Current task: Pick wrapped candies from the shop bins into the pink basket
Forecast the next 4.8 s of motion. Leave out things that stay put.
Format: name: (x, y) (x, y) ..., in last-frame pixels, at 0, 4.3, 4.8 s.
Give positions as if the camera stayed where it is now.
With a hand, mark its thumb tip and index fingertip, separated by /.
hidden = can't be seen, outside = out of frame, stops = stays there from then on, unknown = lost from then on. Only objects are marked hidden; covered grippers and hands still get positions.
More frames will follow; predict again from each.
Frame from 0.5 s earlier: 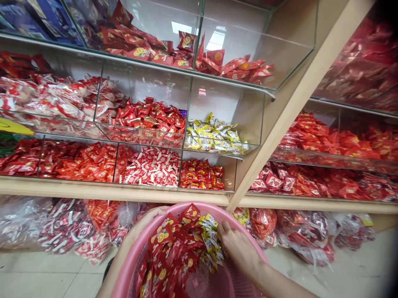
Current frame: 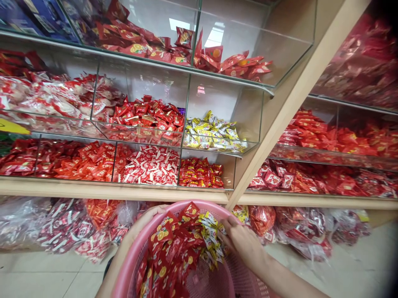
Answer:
pink plastic basket: (190, 262) hidden (194, 232)
right hand: (224, 232)/(224, 228) (205, 133)/(211, 130) (201, 138)/(207, 133)

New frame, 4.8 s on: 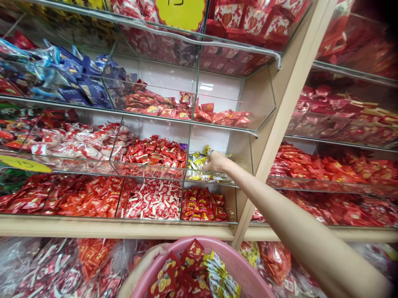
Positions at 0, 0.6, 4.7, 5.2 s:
pink plastic basket: (200, 280) (201, 280) (200, 278) (200, 294)
handful of yellow-and-white wrapped candies: (208, 156) (206, 155) (199, 156) (205, 151)
left hand: (166, 251)/(175, 245) (166, 251)/(175, 245) (156, 264)/(161, 254) unknown
right hand: (203, 171)/(208, 166) (200, 169)/(204, 165) (191, 160)/(199, 156) (196, 155)/(202, 156)

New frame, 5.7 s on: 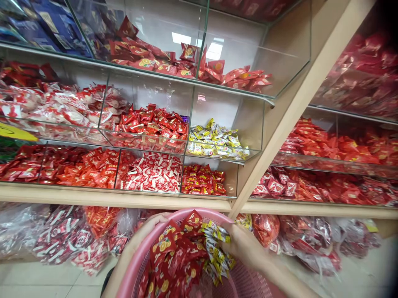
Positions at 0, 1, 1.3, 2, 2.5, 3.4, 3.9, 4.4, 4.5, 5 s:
pink plastic basket: (195, 267) (197, 268) (199, 270) (196, 268) (197, 268) hidden hidden (198, 273) stops
handful of yellow-and-white wrapped candies: (224, 237) (228, 229) (229, 227) (212, 226) (209, 226) (213, 225) (216, 226) (234, 236) (229, 238) (220, 235)

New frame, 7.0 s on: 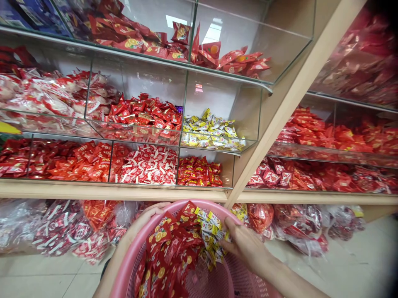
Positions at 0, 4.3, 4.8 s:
handful of yellow-and-white wrapped candies: hidden (218, 125) (225, 120)
right hand: (225, 241)/(225, 231) (211, 128)/(218, 127) (215, 120)/(220, 121)

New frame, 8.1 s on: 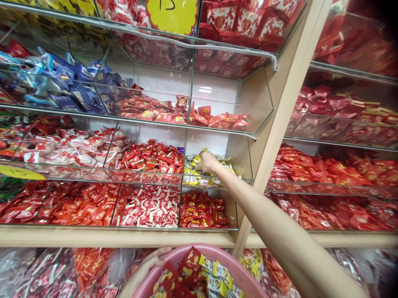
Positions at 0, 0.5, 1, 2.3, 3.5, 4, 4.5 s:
handful of yellow-and-white wrapped candies: (201, 159) (223, 177) outside outside outside outside outside
right hand: (196, 170)/(200, 161) (211, 188)/(215, 180) outside outside outside outside outside

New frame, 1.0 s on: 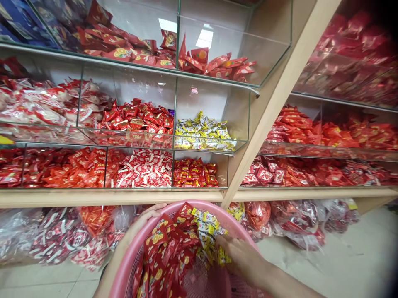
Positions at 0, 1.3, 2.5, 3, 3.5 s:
handful of yellow-and-white wrapped candies: (223, 248) (217, 250) (216, 256) stops
right hand: (235, 262)/(220, 250) (228, 251)/(223, 249) (223, 266)/(224, 263) (228, 256)/(227, 258) (227, 252)/(226, 258)

